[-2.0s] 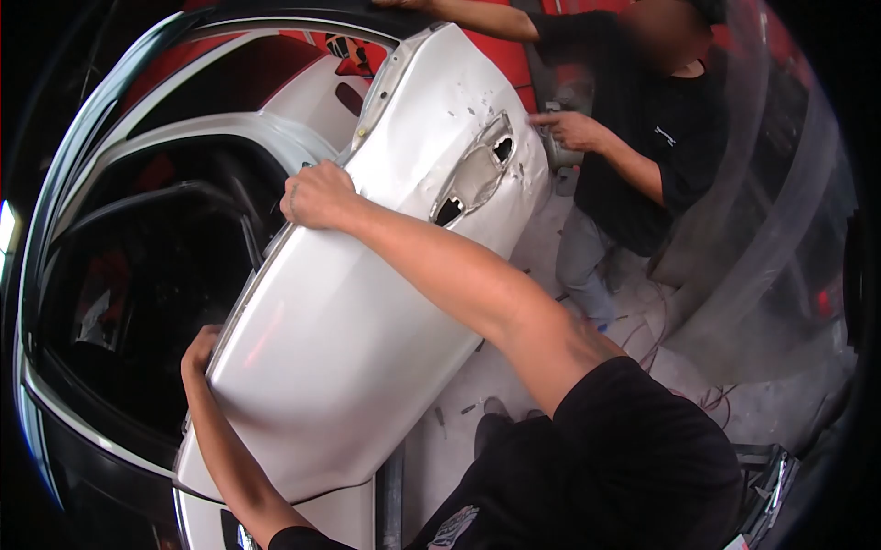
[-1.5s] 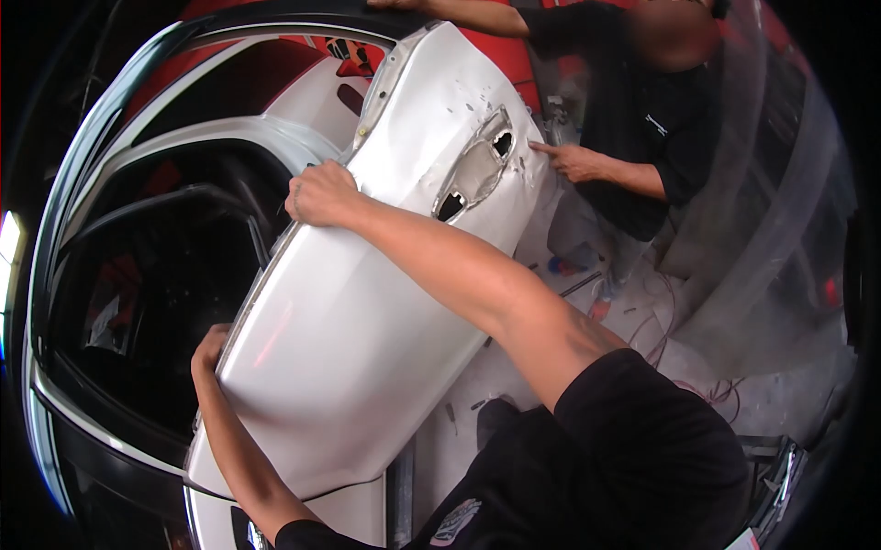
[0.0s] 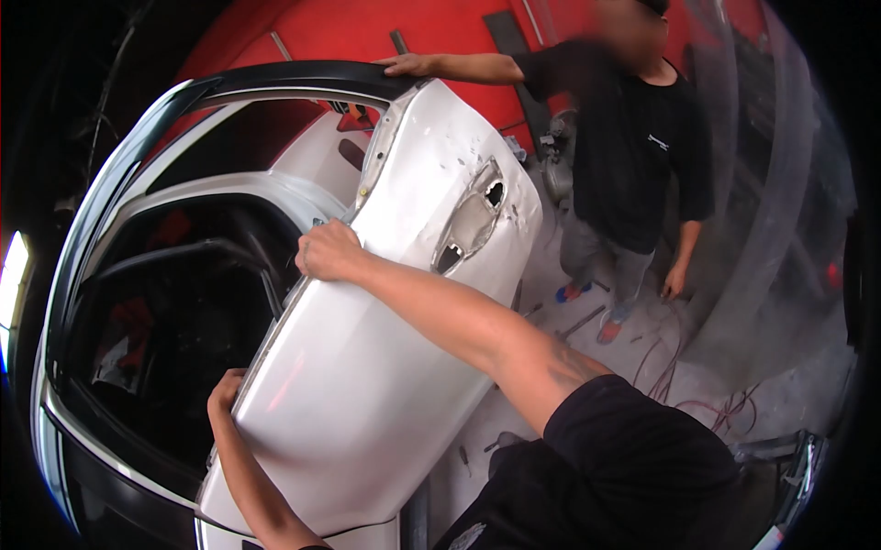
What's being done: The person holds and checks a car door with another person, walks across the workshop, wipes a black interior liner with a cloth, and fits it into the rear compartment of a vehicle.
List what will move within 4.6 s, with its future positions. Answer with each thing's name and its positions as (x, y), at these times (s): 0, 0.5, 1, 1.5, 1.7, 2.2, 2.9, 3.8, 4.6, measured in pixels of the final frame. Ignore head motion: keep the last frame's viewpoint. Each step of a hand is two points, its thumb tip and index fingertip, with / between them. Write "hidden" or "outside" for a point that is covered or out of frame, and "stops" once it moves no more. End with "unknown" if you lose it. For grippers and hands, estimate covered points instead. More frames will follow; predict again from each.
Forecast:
white dented car door: (372, 327) (369, 330) (367, 322) (368, 323) (369, 323) (370, 321) (367, 330) (365, 325) (353, 334)

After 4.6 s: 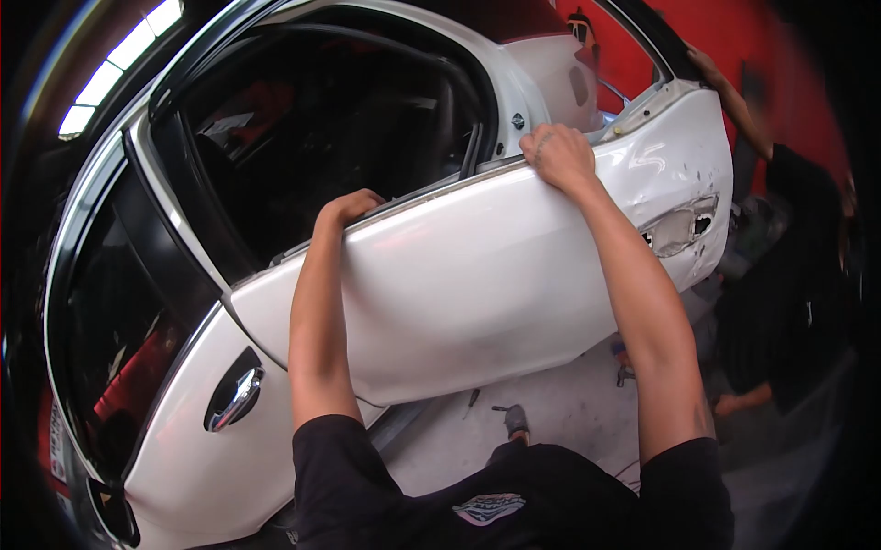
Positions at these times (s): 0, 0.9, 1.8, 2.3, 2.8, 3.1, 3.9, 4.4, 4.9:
white dented car door: (516, 241) (523, 240) (533, 248) (531, 240) (525, 246) (517, 245) (518, 245) (518, 246) (526, 245)

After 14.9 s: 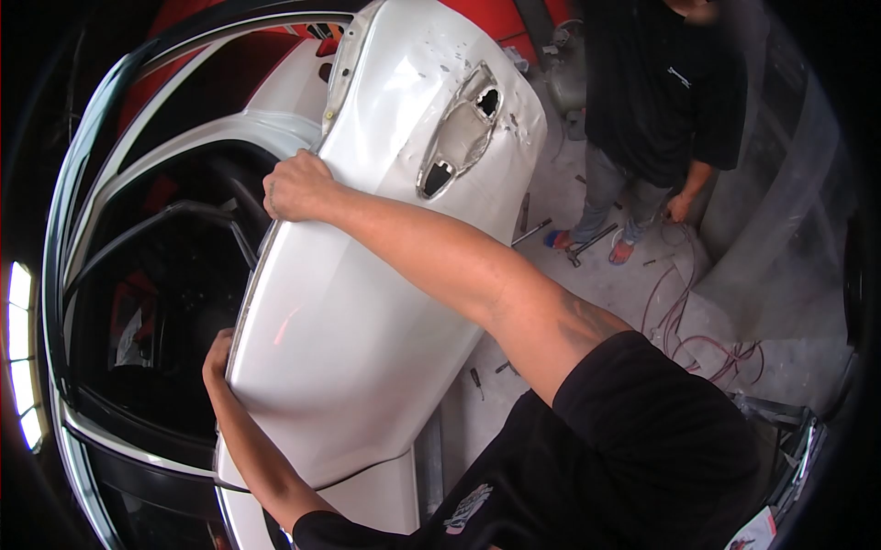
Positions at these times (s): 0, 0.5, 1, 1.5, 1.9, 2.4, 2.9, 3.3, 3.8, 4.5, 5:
right hand: (283, 206)/(287, 207) (285, 205)/(290, 209) (283, 203)/(290, 206) (278, 202)/(289, 202) (275, 202)/(291, 201) (279, 201)/(290, 200) (277, 201)/(290, 198) (277, 202)/(293, 198) (271, 200)/(287, 202) (263, 205)/(287, 199) (261, 207)/(285, 200)

